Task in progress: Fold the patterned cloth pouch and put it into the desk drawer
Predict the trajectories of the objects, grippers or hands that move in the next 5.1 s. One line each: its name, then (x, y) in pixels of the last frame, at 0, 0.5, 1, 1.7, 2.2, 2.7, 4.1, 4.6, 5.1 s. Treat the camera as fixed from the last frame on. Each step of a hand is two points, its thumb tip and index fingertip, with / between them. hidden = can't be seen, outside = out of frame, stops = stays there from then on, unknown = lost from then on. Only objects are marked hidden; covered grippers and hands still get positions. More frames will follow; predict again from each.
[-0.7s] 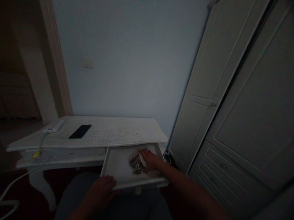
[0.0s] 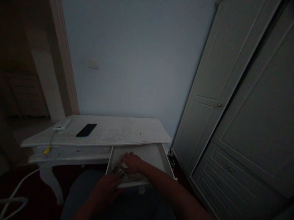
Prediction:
patterned cloth pouch: (122, 169) (144, 151) (137, 169) (145, 152) (119, 168) hidden (145, 162) (141, 167) (137, 170)
right hand: (125, 174)/(121, 161) (144, 154)/(142, 145) (143, 178)/(136, 165) (145, 157)/(143, 148) (120, 179)/(116, 168) unknown

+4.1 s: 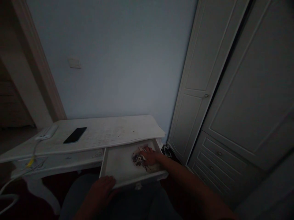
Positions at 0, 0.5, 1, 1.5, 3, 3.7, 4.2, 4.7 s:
patterned cloth pouch: (142, 158) (137, 164) (133, 168) (124, 171) (121, 155) (132, 169) (118, 156) (145, 154)
right hand: (143, 168)/(139, 153) (143, 176)/(136, 160) (138, 180)/(131, 165) (129, 182)/(121, 170) (122, 157)/(121, 148) (136, 176)/(129, 169) (119, 159)/(116, 151) (144, 155)/(140, 147)

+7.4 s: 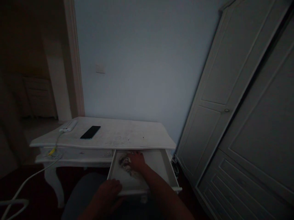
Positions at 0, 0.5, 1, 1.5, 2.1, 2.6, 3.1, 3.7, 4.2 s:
patterned cloth pouch: (126, 163) (148, 159) (151, 159) (151, 159) (150, 158) (150, 159) (151, 162) (140, 180) (118, 176)
right hand: (126, 164)/(127, 156) (145, 156)/(147, 150) (147, 155)/(150, 148) (148, 155)/(151, 148) (148, 155)/(151, 149) (148, 155)/(150, 148) (149, 161)/(149, 153) (144, 187)/(137, 179) (118, 184)/(113, 177)

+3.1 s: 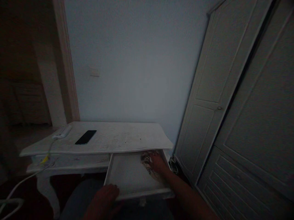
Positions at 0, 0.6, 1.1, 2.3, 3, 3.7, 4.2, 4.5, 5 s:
patterned cloth pouch: (149, 163) (139, 182) (117, 180) (121, 174) (144, 176) (141, 187) (106, 194) (95, 193) (99, 186)
left hand: (119, 200)/(119, 193) (119, 201)/(120, 192) (119, 201)/(121, 191) (121, 200)/(121, 193) (120, 200)/(120, 193) (112, 199)/(111, 182) (102, 207)/(98, 206) unknown
right hand: (147, 162)/(147, 154) (143, 188)/(136, 181) (116, 188)/(111, 181) (119, 177)/(117, 167) (144, 183)/(140, 170) (135, 191)/(132, 188) (102, 199)/(103, 180) (89, 202)/(93, 185) (93, 187)/(98, 173)

